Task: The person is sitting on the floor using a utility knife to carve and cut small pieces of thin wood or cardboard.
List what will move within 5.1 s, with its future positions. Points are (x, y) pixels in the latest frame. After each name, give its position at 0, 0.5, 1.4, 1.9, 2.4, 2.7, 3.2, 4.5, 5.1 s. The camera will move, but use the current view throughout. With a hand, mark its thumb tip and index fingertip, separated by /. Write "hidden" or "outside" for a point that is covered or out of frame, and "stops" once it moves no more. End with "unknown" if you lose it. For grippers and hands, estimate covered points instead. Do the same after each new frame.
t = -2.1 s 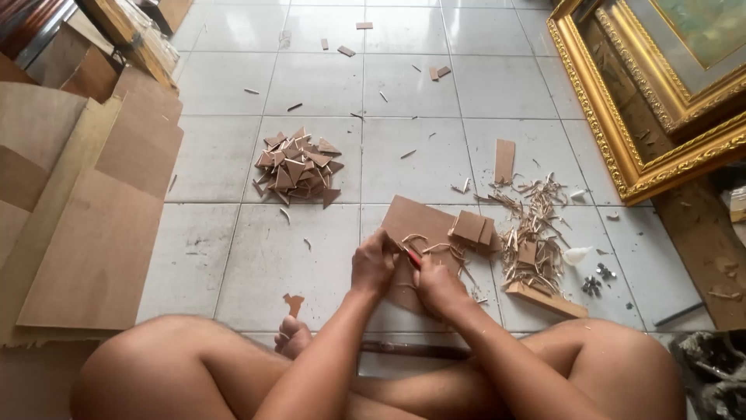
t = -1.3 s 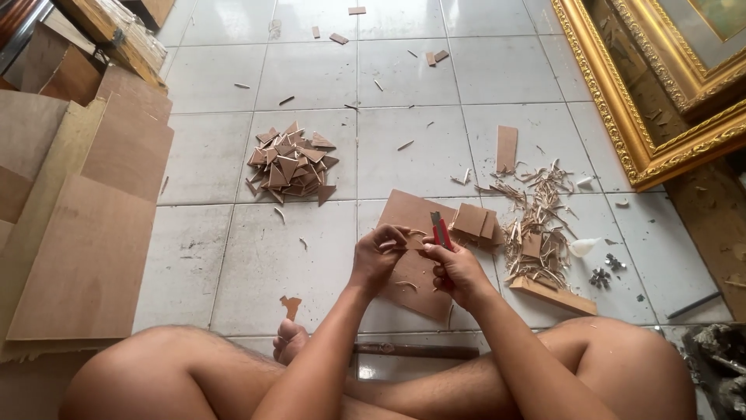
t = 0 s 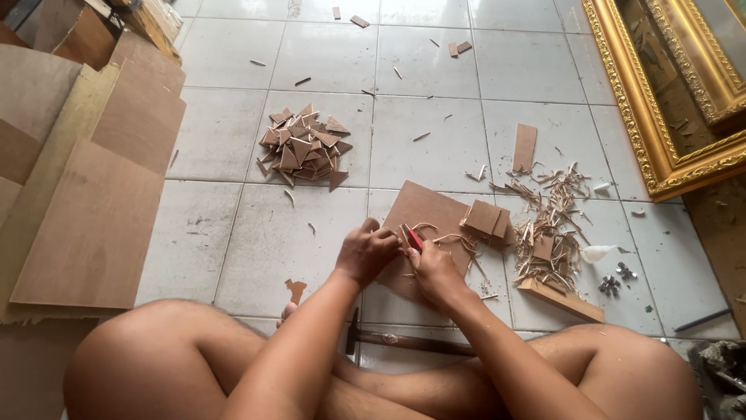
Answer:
red utility knife: (414, 239) (409, 237) (454, 230) (450, 231) (430, 264) (439, 249) (464, 223) (426, 267) (423, 267)
small thin wood piece: (399, 241) (397, 240) (421, 241) (424, 243) (398, 245) (408, 249) (427, 237) (403, 247) (401, 247)
left hand: (398, 246)/(390, 248) (400, 245)/(389, 240) (416, 252)/(411, 240) (420, 232)/(420, 247) (393, 243)/(401, 253) (406, 243)/(410, 254) (431, 225)/(417, 247) (387, 242)/(391, 253) (388, 241)/(390, 254)
right hand: (409, 249)/(421, 257) (409, 250)/(421, 255) (436, 241)/(437, 246) (426, 243)/(433, 247) (429, 265)/(434, 278) (413, 258)/(423, 244) (433, 239)/(435, 237) (420, 266)/(437, 285) (418, 266)/(436, 286)

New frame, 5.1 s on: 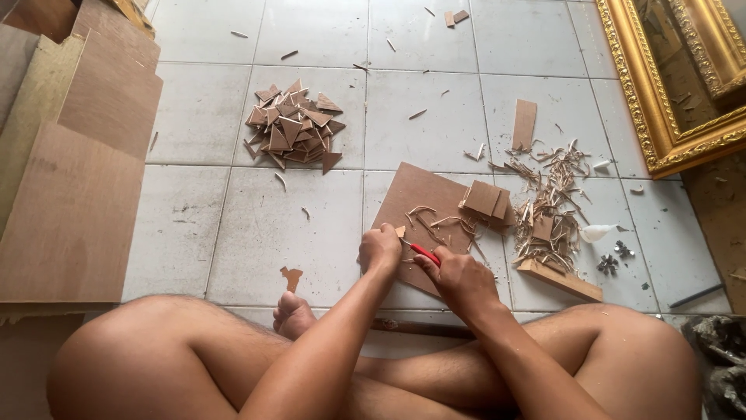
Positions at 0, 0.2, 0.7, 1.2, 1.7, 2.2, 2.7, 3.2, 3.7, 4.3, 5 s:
red utility knife: (424, 253) (425, 252) (423, 251) (436, 252) (428, 252) (428, 243) (469, 212) (448, 222) (430, 248) stops
small thin wood piece: (400, 232) (400, 231) (401, 231) (408, 236) (410, 236) (408, 235) (435, 229) (390, 227) (402, 230) stops
left hand: (387, 226)/(388, 239) (387, 226)/(389, 239) (388, 227)/(390, 240) (394, 230)/(395, 243) (395, 231)/(396, 242) (397, 229)/(400, 241) (448, 232)/(440, 248) (394, 223)/(395, 232) (394, 225)/(406, 242) (395, 224)/(407, 237) (396, 223)/(405, 235)
right hand: (419, 253)/(438, 271) (419, 253)/(438, 270) (416, 254)/(435, 269) (429, 249)/(444, 269) (422, 255)/(438, 270) (423, 243)/(438, 259) (442, 223)/(451, 230) (430, 234)/(432, 234) (422, 250)/(437, 270) stops

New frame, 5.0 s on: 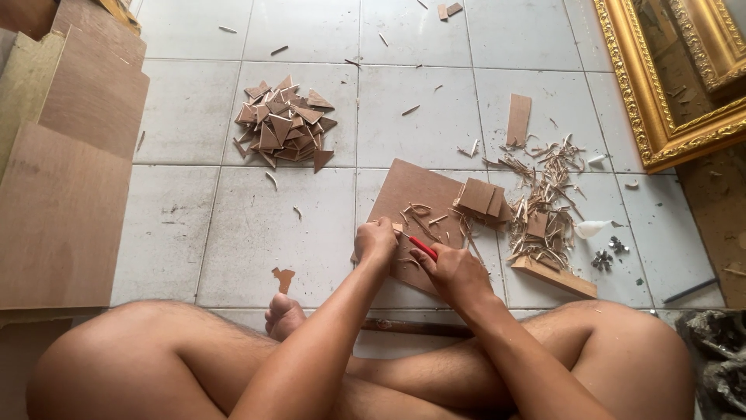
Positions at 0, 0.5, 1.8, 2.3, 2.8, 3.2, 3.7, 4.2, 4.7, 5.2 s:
red utility knife: (423, 247) (420, 246) (434, 213) (341, 100) (518, 195) (501, 198) (486, 208) (424, 210) (418, 213) (406, 211)
small thin wood piece: (397, 228) (397, 227) (391, 208) (300, 111) stops
small square wood piece: hidden hidden hidden hidden (493, 207) (489, 207) (470, 210) (412, 220) (401, 225) (393, 225)
left hand: (388, 222)/(398, 234) (388, 222)/(401, 233) (373, 202)/(394, 220) (325, 199)/(363, 213) (438, 258)/(435, 227) (428, 247)/(398, 208) (480, 287)/(473, 235) (367, 226)/(374, 214) (398, 235)/(394, 231) (400, 234)/(392, 228)
right hand: (414, 249)/(430, 267) (413, 249)/(428, 264) (415, 225)/(417, 233) (319, 106)/(323, 122) (489, 219)/(507, 192) (483, 226)/(502, 200) (453, 217)/(485, 216) (407, 249)/(429, 208) (410, 222)/(420, 227) (405, 224)/(418, 224)

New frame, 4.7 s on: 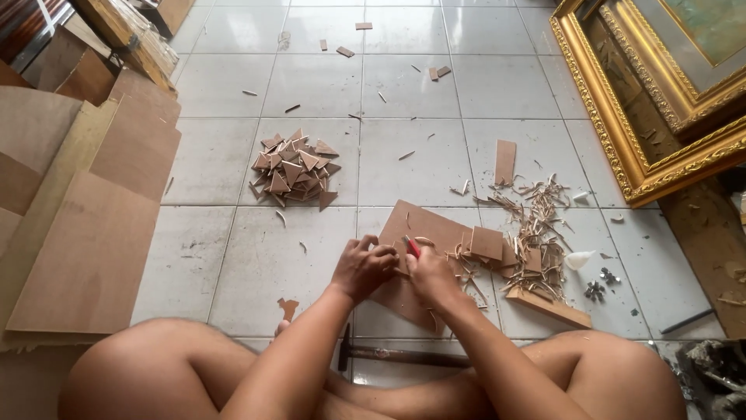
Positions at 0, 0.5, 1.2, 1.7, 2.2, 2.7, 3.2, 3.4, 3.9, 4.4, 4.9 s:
red utility knife: (413, 247) (403, 246) (403, 252) (421, 289) (443, 257) (395, 232) (396, 232) (399, 241) (425, 271) (434, 249) (459, 246)
small square wood piece: (397, 259) (391, 259) (392, 262) (406, 260) (402, 238) (385, 242) (385, 240) (388, 240) (398, 239) (406, 266) (399, 253)
left hand: (396, 268)/(391, 264) (397, 267)/(389, 262) (399, 265)/(385, 258) (397, 269)/(389, 261) (388, 231)/(388, 235) (387, 255)/(383, 246) (392, 244)/(379, 239) (393, 242)/(379, 238) (386, 247)/(388, 230) (402, 250)/(403, 248) (401, 249)/(399, 243)
right hand: (404, 255)/(415, 261) (402, 258)/(414, 259) (409, 266)/(413, 265) (428, 304)/(435, 296) (439, 266)/(437, 272) (392, 243)/(405, 245) (399, 243)/(407, 243) (405, 255)/(414, 252) (424, 285)/(428, 287) (412, 261)/(416, 257) (437, 255)/(442, 252)

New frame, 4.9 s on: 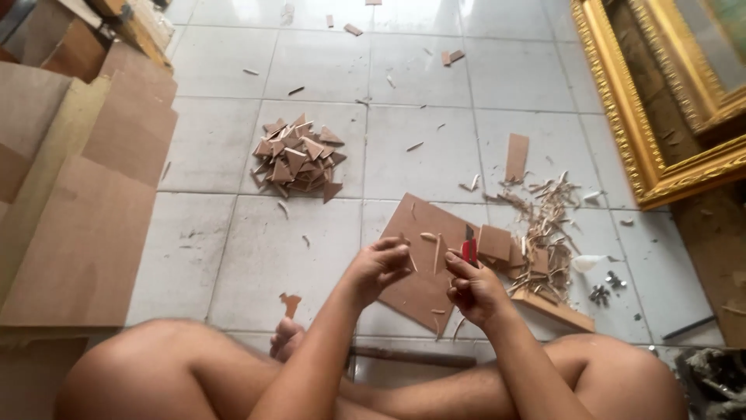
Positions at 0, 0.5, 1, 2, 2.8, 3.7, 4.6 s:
red utility knife: (469, 249) (453, 242) (427, 259) (426, 264) (424, 267) (438, 250) (425, 277)
left hand: (409, 250)/(406, 242) (411, 241)/(407, 236) (400, 247)/(403, 252) (405, 253)/(407, 252) (403, 251)/(401, 248) (412, 251)/(413, 258) (397, 251)/(402, 264)
right hand: (446, 257)/(451, 253) (432, 246)/(435, 245) (422, 272)/(429, 267) (419, 279)/(434, 279) (423, 283)/(436, 281) (417, 266)/(424, 261) (432, 297)/(435, 294)

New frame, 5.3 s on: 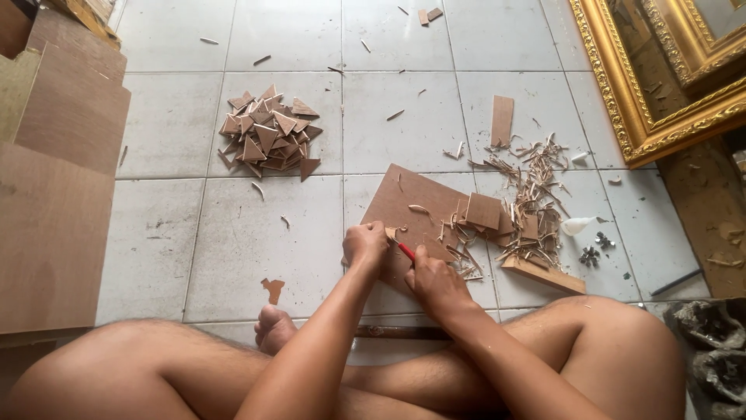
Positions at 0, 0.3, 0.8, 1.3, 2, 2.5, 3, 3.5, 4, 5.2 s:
red utility knife: (406, 250) (406, 241) (426, 228) (444, 223) (439, 229) (433, 231) (429, 230) (414, 250) (408, 247) (423, 209)
small square wood piece: (389, 233) (390, 233) (392, 232) (415, 234) (414, 238) (407, 233) (394, 232) (393, 231) (394, 230) (390, 212)
left hand: (378, 227)/(385, 236) (379, 227)/(388, 236) (383, 221)/(389, 239) (413, 220)/(411, 240) (417, 229)/(405, 243) (410, 242)/(410, 231) (387, 232)/(389, 241) (383, 229)/(394, 243) (384, 229)/(393, 241) (378, 210)/(382, 223)
right hand: (413, 271)/(421, 264) (412, 261)/(420, 255) (410, 241)/(410, 241) (422, 223)/(425, 231) (413, 234)/(420, 244) (411, 234)/(414, 238) (414, 238)/(415, 239) (419, 265)/(424, 260) (414, 263)/(422, 259) (407, 211)/(401, 216)

